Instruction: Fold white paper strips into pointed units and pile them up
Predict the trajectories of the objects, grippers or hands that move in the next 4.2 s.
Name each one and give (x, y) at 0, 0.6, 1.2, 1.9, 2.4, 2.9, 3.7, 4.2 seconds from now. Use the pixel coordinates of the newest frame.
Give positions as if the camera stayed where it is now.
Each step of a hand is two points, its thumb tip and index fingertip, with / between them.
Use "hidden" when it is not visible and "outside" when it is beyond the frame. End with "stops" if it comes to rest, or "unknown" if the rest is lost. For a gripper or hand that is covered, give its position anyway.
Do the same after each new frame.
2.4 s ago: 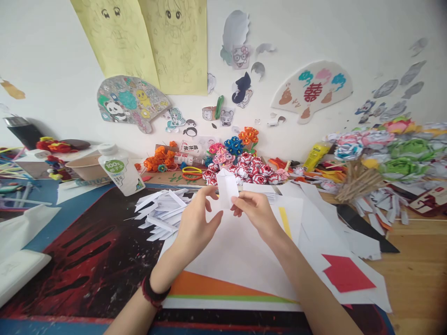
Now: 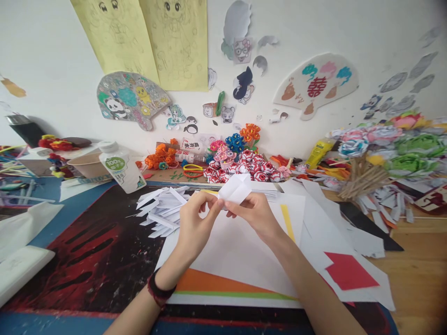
folded white paper strip: (235, 190) (234, 191) (236, 188) (237, 188) (230, 209) (226, 228) stops
left hand: (222, 200)/(219, 208) (220, 200)/(219, 211) (230, 207)/(226, 220) (223, 201)/(222, 210) (219, 207)/(216, 214) (218, 218)/(217, 227) (214, 224)/(218, 223) (215, 223)/(223, 218)
right hand: (226, 204)/(223, 201) (226, 206)/(227, 209) (232, 201)/(233, 207) (228, 202)/(226, 205) (236, 207)/(239, 208) (235, 222)/(238, 226) (239, 227)/(236, 224) (241, 226)/(232, 220)

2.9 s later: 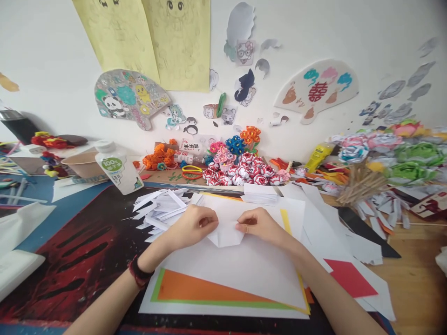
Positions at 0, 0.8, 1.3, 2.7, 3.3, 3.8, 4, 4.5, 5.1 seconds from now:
left hand: (218, 223)/(217, 233) (213, 229)/(217, 228) (214, 228)/(222, 222) (219, 236)/(220, 235) (219, 238)/(221, 236) (220, 238)/(221, 237) (218, 237)/(220, 236) (214, 233)/(218, 238) (217, 230)/(219, 231)

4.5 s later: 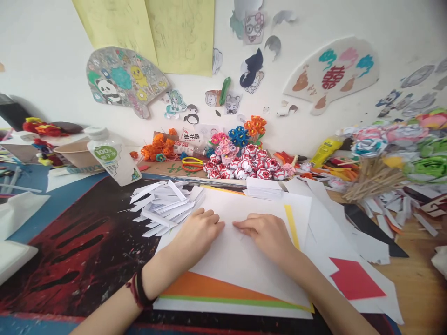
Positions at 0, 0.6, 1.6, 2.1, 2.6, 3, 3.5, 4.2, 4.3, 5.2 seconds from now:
folded white paper strip: (229, 228) (229, 231) (232, 237) (236, 206) (233, 230) stops
left hand: (214, 228)/(218, 233) (217, 225)/(219, 226) (225, 225)/(224, 231) (232, 221)/(227, 224) (219, 224)/(219, 229) (216, 229)/(217, 229) (219, 229)/(220, 226) (219, 229)/(221, 227) stops
right hand: (244, 226)/(233, 226) (235, 230)/(234, 228) (238, 232)/(236, 231) (240, 216)/(236, 212) (244, 228)/(242, 223) (244, 235)/(239, 228) (243, 234)/(240, 228) (252, 239)/(236, 218) (254, 239)/(237, 217) (242, 234)/(238, 228)

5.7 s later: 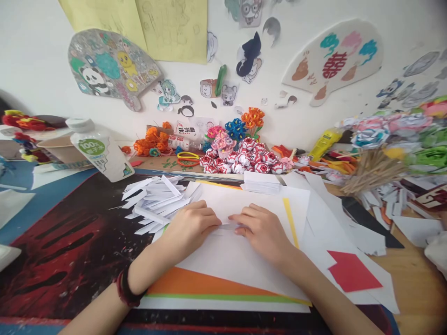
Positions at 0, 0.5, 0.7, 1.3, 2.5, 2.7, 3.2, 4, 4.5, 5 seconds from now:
left hand: (218, 224)/(221, 227) (219, 229)/(221, 227) (219, 230)/(220, 229) (220, 229)/(221, 229) (209, 227)/(217, 227) (214, 222)/(217, 221) (216, 226)/(217, 224) (214, 234)/(208, 242) (222, 228)/(217, 230) (224, 226)/(224, 233)
right hand: (238, 228)/(231, 224) (236, 226)/(231, 227) (235, 226)/(234, 230) (238, 226)/(232, 232) (244, 228)/(236, 226) (244, 230)/(235, 228) (237, 230)/(231, 227) (244, 232)/(239, 239) (240, 228)/(238, 233) (236, 229)/(238, 240)

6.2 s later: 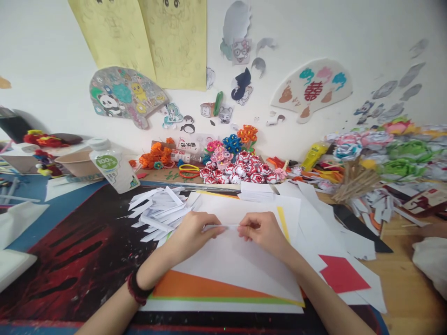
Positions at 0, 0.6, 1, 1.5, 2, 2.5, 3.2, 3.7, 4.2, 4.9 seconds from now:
folded white paper strip: (230, 227) (187, 190) (177, 190) (177, 187) (180, 190) stops
white paper strip: hidden (251, 190) (251, 190) (250, 190) (216, 199) (210, 217) (208, 219) stops
left hand: (223, 228)/(221, 234) (180, 192)/(178, 195) (173, 190)/(177, 185) (188, 201)/(192, 198) (209, 208)/(207, 195) (216, 213)/(217, 221) (210, 206)/(211, 208) (208, 206)/(208, 209) stops
right hand: (238, 228)/(241, 234) (254, 190)/(251, 183) (250, 191)/(249, 187) (258, 184)/(256, 188) (219, 198)/(223, 198) (212, 208)/(218, 201) (212, 210)/(214, 209) stops

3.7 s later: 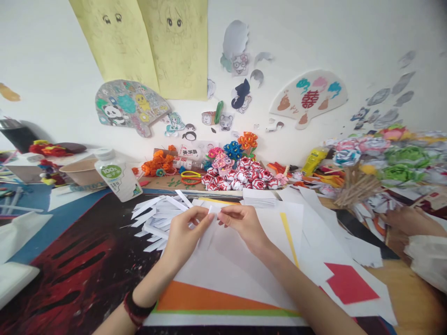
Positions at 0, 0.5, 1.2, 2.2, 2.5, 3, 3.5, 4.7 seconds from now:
white paper strip: (212, 227) (211, 227) (211, 228) (212, 241) (213, 243) (216, 240) (216, 244) (225, 221)
left hand: (212, 214)/(212, 217) (213, 215)/(210, 219) (213, 215)/(212, 220) (211, 215)/(211, 224) (211, 215)/(211, 226) (215, 217)/(215, 229) (217, 219)/(217, 231) (220, 219)/(217, 232)
right hand: (218, 216)/(218, 214) (218, 215)/(216, 214) (218, 216)/(217, 215) (216, 223)/(217, 223) (216, 225)/(219, 224) (220, 219)/(222, 219) (217, 217)/(218, 221) (233, 202)/(226, 204)

